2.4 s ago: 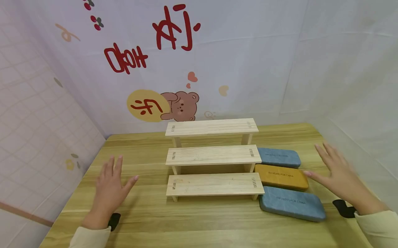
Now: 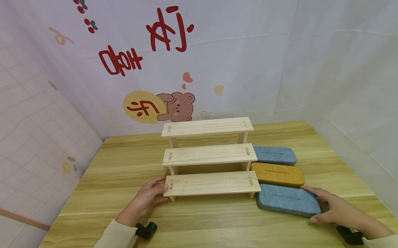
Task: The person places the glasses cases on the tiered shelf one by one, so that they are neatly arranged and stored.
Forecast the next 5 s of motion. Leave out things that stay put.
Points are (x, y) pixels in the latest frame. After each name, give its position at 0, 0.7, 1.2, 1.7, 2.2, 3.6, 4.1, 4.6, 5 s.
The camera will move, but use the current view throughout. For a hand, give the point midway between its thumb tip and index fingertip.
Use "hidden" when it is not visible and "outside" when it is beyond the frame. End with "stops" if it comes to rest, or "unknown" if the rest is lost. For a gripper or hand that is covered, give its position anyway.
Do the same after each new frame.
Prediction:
blue glasses case: (289, 200) (290, 199) (298, 198) (300, 178) (279, 154) (219, 119) (212, 119) stops
right hand: (308, 203) (308, 201) (320, 197) (321, 179) (300, 155) (236, 115) (227, 116) stops

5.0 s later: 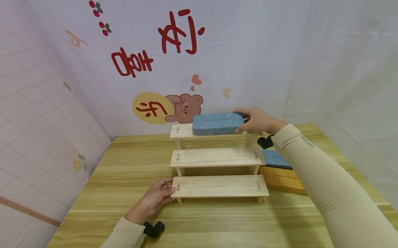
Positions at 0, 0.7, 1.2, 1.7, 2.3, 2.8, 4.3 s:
right hand: (234, 121) (234, 119) (252, 116) (284, 133) (306, 156) (307, 171) (302, 181)

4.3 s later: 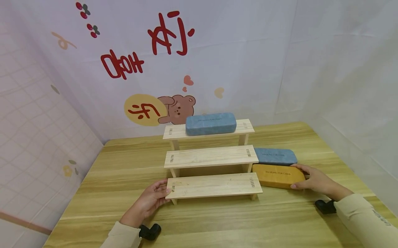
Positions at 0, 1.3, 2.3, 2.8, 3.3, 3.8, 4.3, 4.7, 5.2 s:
yellow glasses case: (279, 176) (296, 159) (259, 151) (237, 153) (222, 152) (214, 152) stops
right hand: (293, 177) (314, 161) (276, 153) (252, 151) (238, 148) (229, 149) stops

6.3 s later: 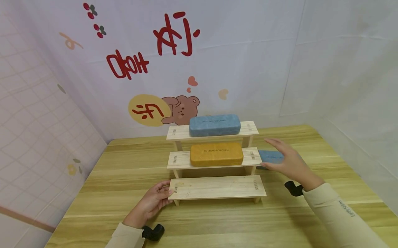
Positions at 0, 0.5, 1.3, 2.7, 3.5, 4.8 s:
blue glasses case: (271, 158) (271, 158) (271, 158) (279, 160) (281, 158) (300, 155)
right hand: (264, 153) (280, 154) (291, 156) (291, 160) (295, 156) (322, 158)

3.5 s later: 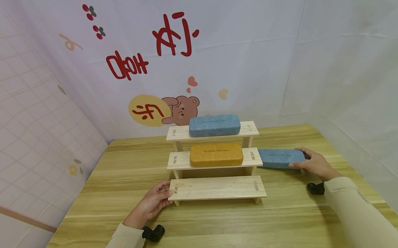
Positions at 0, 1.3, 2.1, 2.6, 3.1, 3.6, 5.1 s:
blue glasses case: (281, 158) (298, 156) (280, 173) (254, 184) (234, 187) (223, 189) hidden
right hand: (295, 156) (323, 157) (305, 169) (278, 176) (255, 182) (243, 183) unknown

